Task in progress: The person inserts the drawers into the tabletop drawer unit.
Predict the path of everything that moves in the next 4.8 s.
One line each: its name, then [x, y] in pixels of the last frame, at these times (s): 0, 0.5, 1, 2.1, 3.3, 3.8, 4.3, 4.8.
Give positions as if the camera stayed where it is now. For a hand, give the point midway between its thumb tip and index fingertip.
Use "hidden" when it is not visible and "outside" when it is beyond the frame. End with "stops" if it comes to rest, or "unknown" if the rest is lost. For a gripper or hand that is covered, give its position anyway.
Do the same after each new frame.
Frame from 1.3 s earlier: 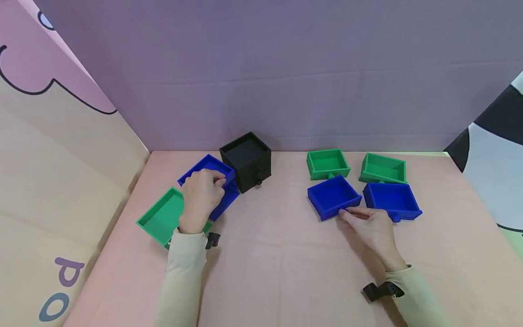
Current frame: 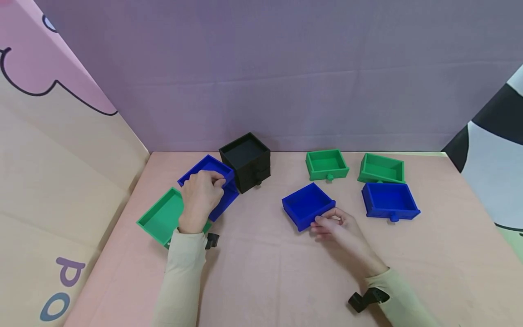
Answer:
blue drawer: [308, 206] [295, 204] [281, 208] [261, 211] [236, 214] [232, 211] [232, 208] [230, 207]
right hand: [325, 216] [314, 217] [302, 218] [284, 220] [262, 222] [258, 216] [257, 213] [253, 215]

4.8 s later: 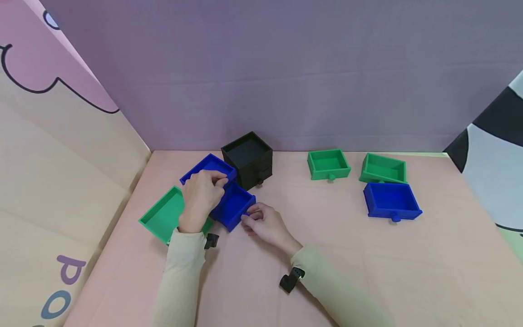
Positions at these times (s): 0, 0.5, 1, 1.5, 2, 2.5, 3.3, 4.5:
right hand: [255, 214] [257, 216] [256, 215] [255, 214] [253, 212] [252, 210] [250, 208] [243, 205]

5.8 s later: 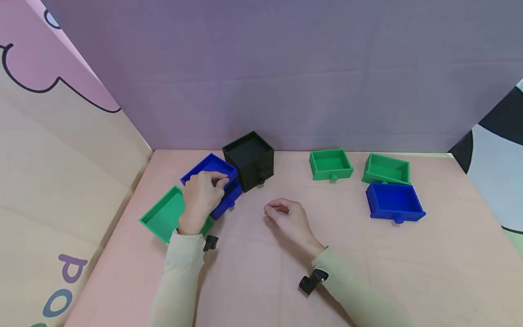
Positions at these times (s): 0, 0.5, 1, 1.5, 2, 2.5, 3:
left hand: [239, 176] [239, 177] [239, 178] [235, 179] [232, 186] stops
right hand: [275, 207] [313, 212] [358, 209] [389, 210] [403, 217] stops

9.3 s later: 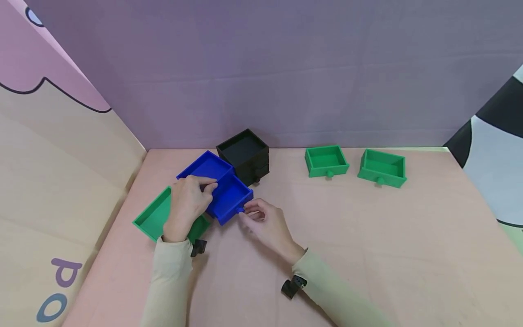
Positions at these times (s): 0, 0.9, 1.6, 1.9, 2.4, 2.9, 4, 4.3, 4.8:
right hand: [252, 210] [251, 207] [249, 206] [248, 204] [247, 204] [247, 204] [242, 199] [241, 198] [238, 195]

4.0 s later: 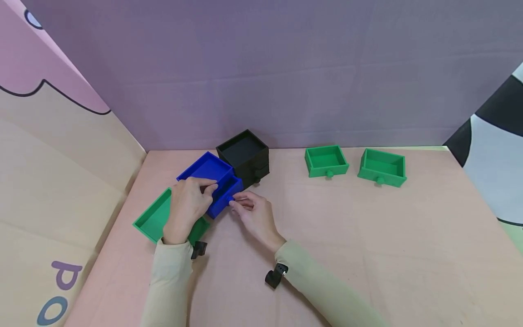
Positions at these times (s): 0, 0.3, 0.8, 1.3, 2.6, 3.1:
left hand: [228, 182] [228, 182] [228, 182] [228, 182] [205, 209] [210, 205]
right hand: [242, 200] [241, 199] [238, 196] [237, 194] [336, 177] [338, 174]

